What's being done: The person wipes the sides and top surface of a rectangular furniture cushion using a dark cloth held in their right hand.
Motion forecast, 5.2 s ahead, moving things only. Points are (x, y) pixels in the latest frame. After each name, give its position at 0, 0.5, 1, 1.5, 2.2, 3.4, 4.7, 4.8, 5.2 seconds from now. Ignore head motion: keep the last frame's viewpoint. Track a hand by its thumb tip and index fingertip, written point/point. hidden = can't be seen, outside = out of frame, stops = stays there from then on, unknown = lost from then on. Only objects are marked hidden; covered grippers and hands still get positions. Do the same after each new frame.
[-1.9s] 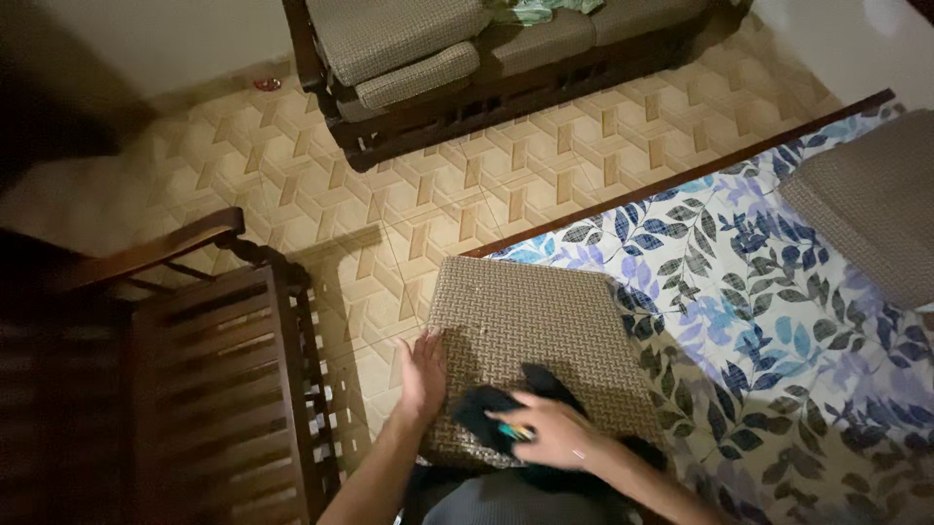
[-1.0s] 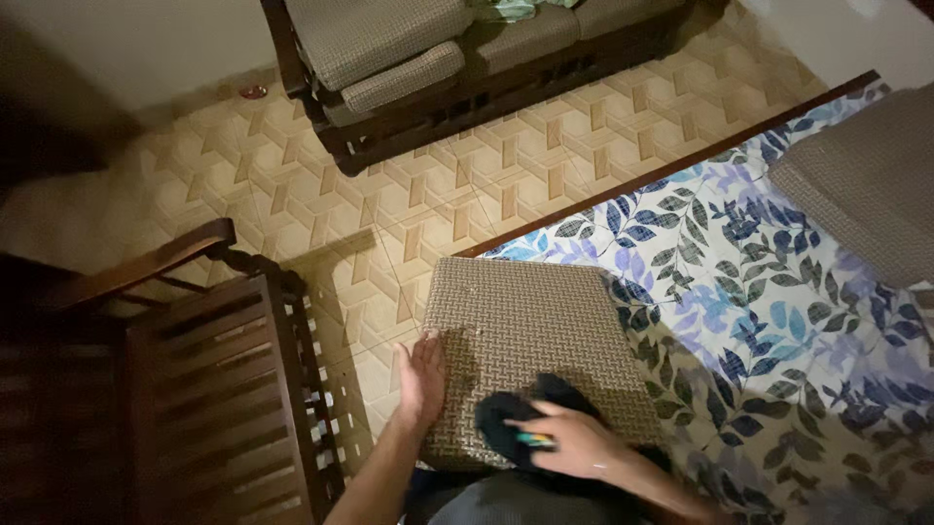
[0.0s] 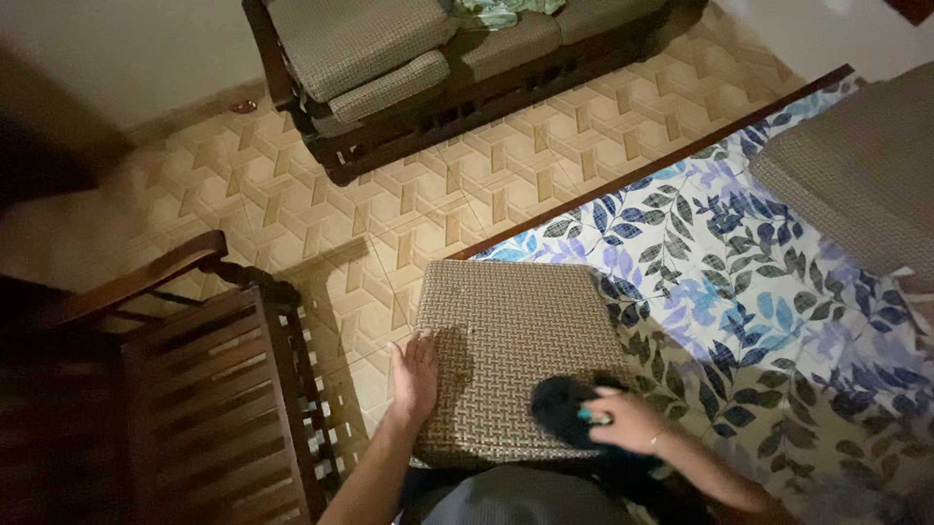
dark cloth with yellow print: (581, 417) (528, 387) (605, 409) (525, 412) (513, 375) (574, 416) (518, 365) (491, 384) (600, 406)
right hand: (592, 435)/(582, 409) (518, 397)/(504, 372) (598, 394)/(599, 376) (521, 441)/(498, 405) (501, 389)/(491, 370) (587, 436)/(580, 416) (492, 366)/(493, 352) (474, 397)/(469, 378) (594, 399)/(594, 386)

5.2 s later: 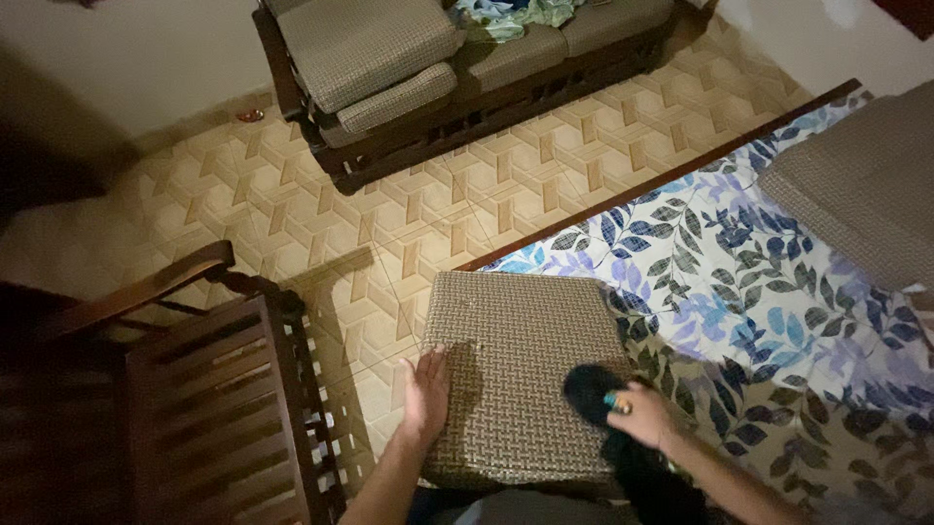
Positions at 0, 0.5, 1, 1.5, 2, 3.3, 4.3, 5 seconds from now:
brown woven rectangular cushion: (524, 373) (540, 365) (548, 370) (552, 373) (534, 367) (555, 335) (558, 346) (562, 335)
dark cloth with yellow print: (617, 429) (519, 411) (516, 390) (566, 350) (634, 391) (625, 306) (513, 357) (489, 347)
left hand: (403, 360)/(434, 348) (438, 397)/(396, 373) (454, 448)/(436, 429) (451, 432)/(439, 435) (457, 358)/(465, 373) (505, 363)/(471, 265) (468, 369)/(452, 309) (471, 351)/(471, 298)
right hand: (611, 422)/(612, 407) (522, 428)/(496, 403) (486, 374)/(469, 355) (564, 314)/(570, 304) (673, 346)/(674, 354) (625, 320)/(649, 291) (557, 352)/(529, 312) (515, 336)/(495, 299)

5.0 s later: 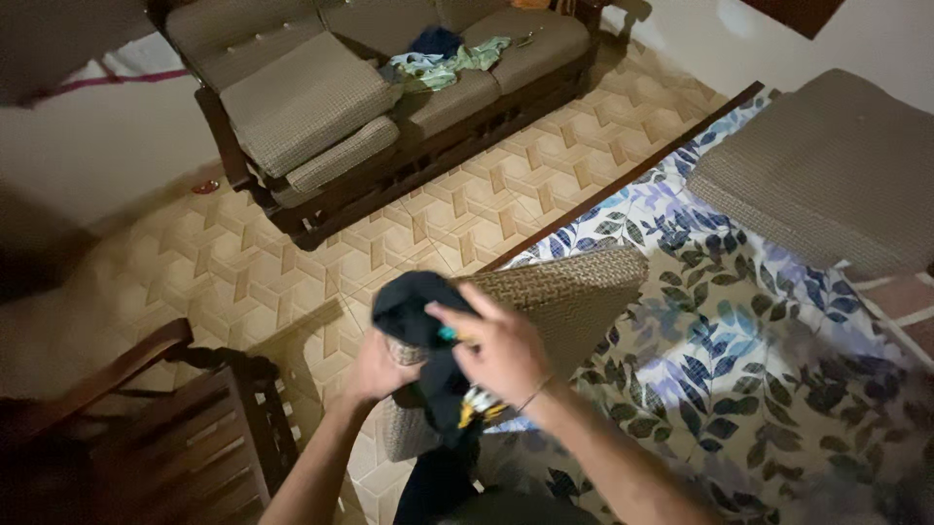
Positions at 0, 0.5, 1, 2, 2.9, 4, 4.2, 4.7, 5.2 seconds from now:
brown woven rectangular cushion: (514, 332) (508, 336) (504, 359) (473, 431) (452, 418) (518, 353) (527, 337) (498, 356) (489, 337)
dark cloth with yellow print: (435, 347) (560, 274) (611, 320) (546, 436) (661, 442) (561, 333) (501, 338) (586, 313) (468, 372)
left hand: (427, 364)/(420, 311) (461, 353)/(423, 295) (435, 409)/(405, 344) (397, 488)/(387, 402) (423, 513)/(410, 436) (458, 405)/(419, 349) (456, 387)/(415, 322) (430, 386)/(390, 340) (414, 376)/(377, 334)
right hand: (460, 334)/(433, 299) (568, 291)/(559, 254) (626, 299)/(625, 269) (517, 412)/(495, 402) (664, 403)/(642, 385) (576, 332)/(578, 308) (514, 356)/(511, 317) (594, 295)/(587, 269) (515, 335)/(505, 309)

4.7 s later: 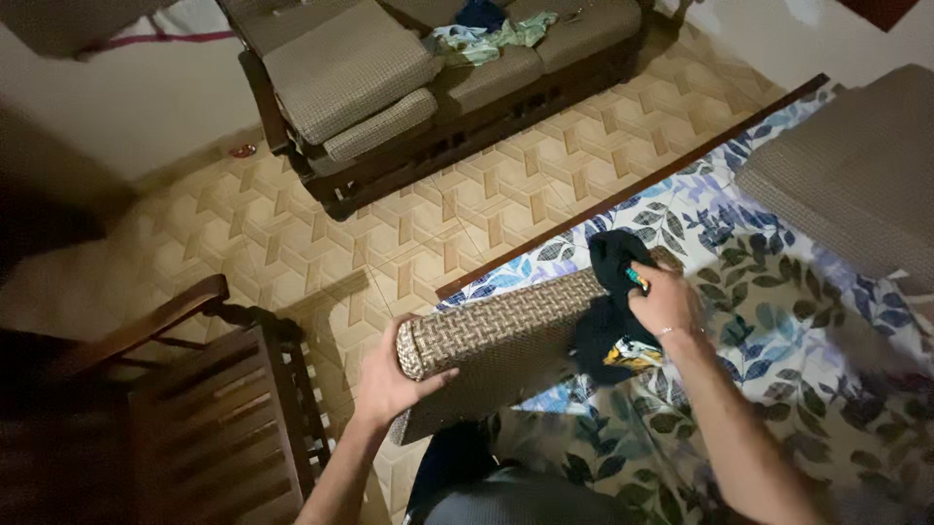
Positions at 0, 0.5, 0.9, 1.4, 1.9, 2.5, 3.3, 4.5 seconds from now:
brown woven rectangular cushion: (522, 347) (514, 328) (501, 331) (490, 341) (504, 338) (517, 334) (526, 324) (514, 329)
dark cloth with yellow print: (616, 309) (489, 359) (522, 302) (609, 283) (462, 365) (413, 377) (469, 356) (542, 300)
left hand: (451, 372)/(414, 322) (436, 360)/(401, 315) (438, 350)/(401, 308) (416, 365)/(380, 326) (418, 389)/(385, 334) (409, 381)/(384, 331) (445, 369)/(398, 336) (459, 361)/(411, 329)
right hand: (625, 291)/(621, 264) (540, 326)/(532, 299) (516, 317)/(498, 290) (615, 278)/(609, 250) (510, 343)/(491, 310) (442, 375)/(410, 345) (516, 350)/(491, 317) (536, 324)/(524, 296)

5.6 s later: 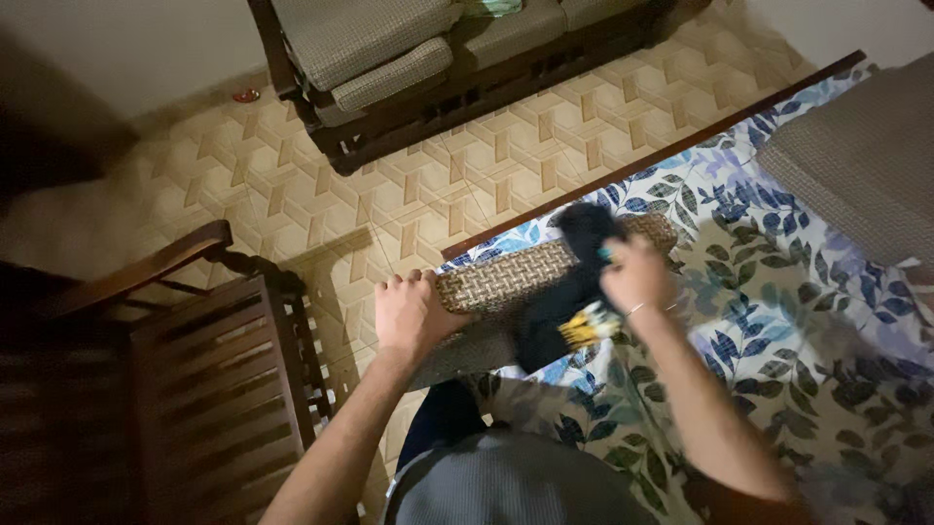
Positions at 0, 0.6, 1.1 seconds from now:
brown woven rectangular cushion: (533, 292) (550, 281) (533, 300)
dark cloth with yellow print: (574, 284) (469, 318) (580, 265)
right hand: (614, 269)/(607, 242) (517, 305)/(492, 272) (581, 283)/(569, 258)

